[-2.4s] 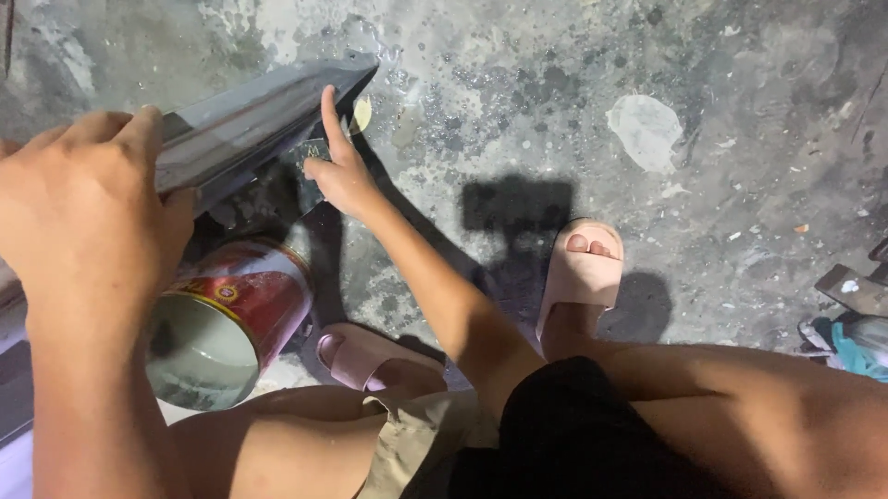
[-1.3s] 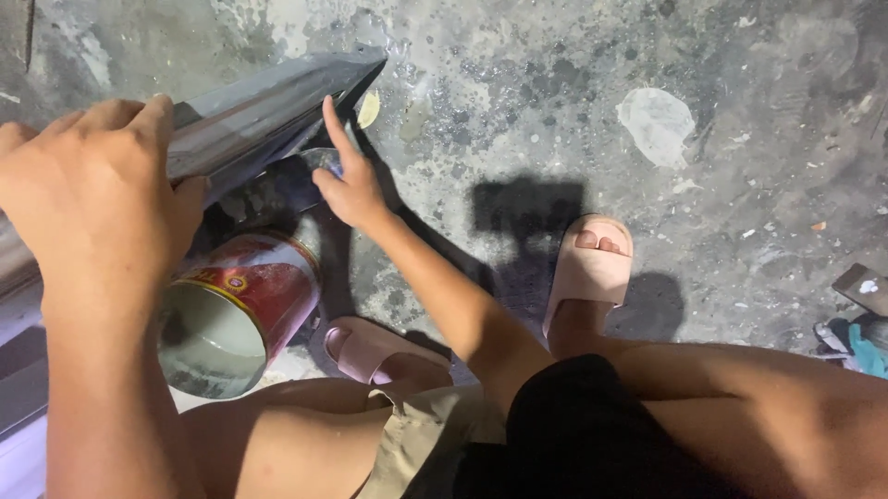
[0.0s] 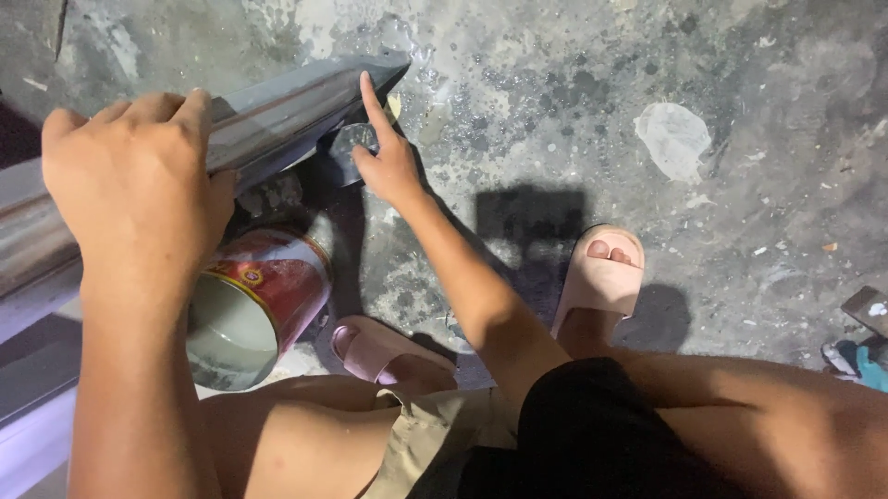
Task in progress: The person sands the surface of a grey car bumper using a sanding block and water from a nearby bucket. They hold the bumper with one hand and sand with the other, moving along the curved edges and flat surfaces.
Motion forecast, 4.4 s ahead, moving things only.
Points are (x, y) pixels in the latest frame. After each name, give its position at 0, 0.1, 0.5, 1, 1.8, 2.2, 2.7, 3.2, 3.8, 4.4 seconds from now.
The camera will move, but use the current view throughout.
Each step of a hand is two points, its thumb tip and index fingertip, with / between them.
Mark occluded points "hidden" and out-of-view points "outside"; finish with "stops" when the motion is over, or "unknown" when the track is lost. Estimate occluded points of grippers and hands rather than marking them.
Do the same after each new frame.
dark sandpaper-wrapped sanding block: (354, 150) (344, 152) (338, 114) (336, 98) (334, 114) (334, 107) (332, 110) (335, 109) (345, 102) (337, 110)
right hand: (362, 151)/(365, 74) (351, 155)/(356, 77) (345, 91)/(354, 89) (345, 73)/(365, 78) (342, 83)/(376, 96) (341, 73)/(370, 82) (342, 69)/(378, 84) (340, 68)/(377, 92) (349, 68)/(378, 87) (341, 71)/(345, 91)

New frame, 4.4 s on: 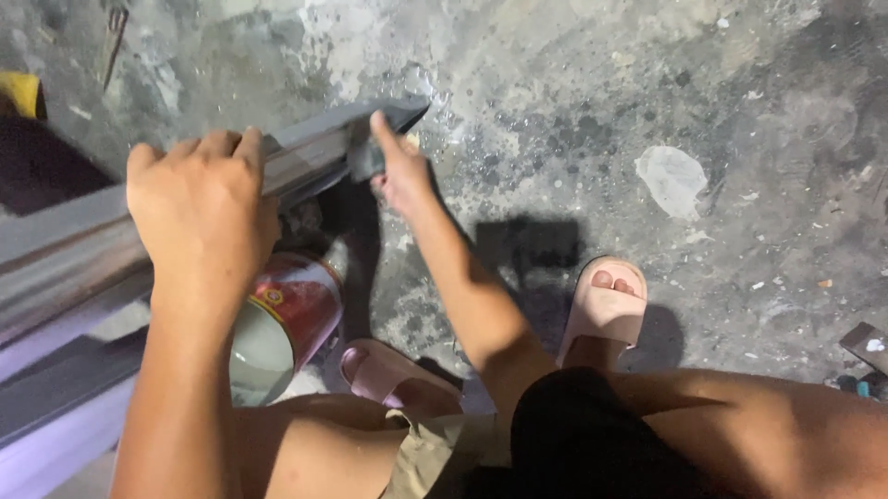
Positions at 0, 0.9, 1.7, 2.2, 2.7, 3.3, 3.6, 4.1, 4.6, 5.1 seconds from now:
dark sandpaper-wrapped sanding block: (366, 150) (363, 152) (373, 144) (375, 148) (371, 145) (369, 153) (373, 140) (405, 200) (368, 217) (370, 216)
left hand: (236, 199)/(245, 178) (241, 201)/(247, 175) (235, 201)/(245, 185) (240, 201)/(246, 181) (241, 201)/(245, 179) (244, 201)/(248, 177) (241, 201)/(247, 179) (248, 204)/(247, 177) (257, 203)/(251, 171) (255, 204)/(252, 170)
right hand: (373, 117)/(374, 133) (372, 114)/(370, 135) (376, 116)/(376, 128) (378, 116)/(386, 129) (377, 116)/(389, 130) (372, 119)/(390, 131) (379, 116)/(385, 132) (384, 197)/(403, 152) (353, 210)/(386, 117) (366, 205)/(393, 117)

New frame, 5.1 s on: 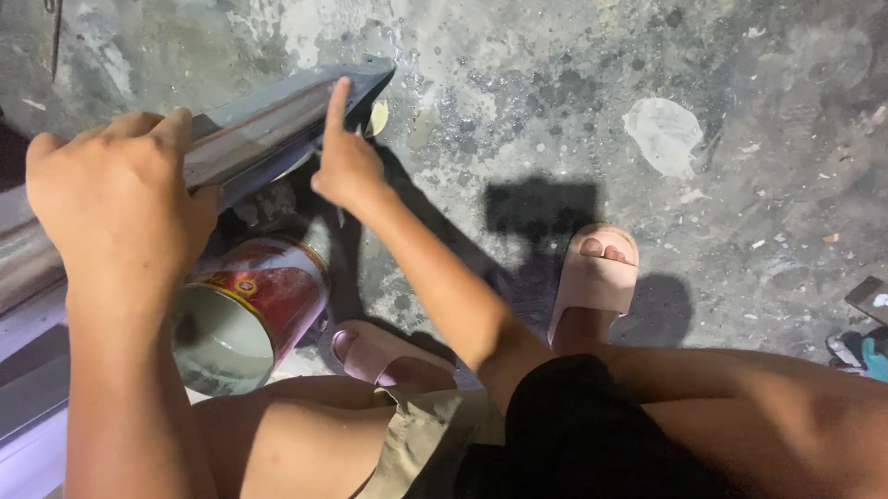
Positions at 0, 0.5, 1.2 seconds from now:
dark sandpaper-wrapped sanding block: (330, 191) (333, 167) hidden
right hand: (326, 180)/(344, 80) (321, 165)/(359, 80) (311, 219)/(310, 123)

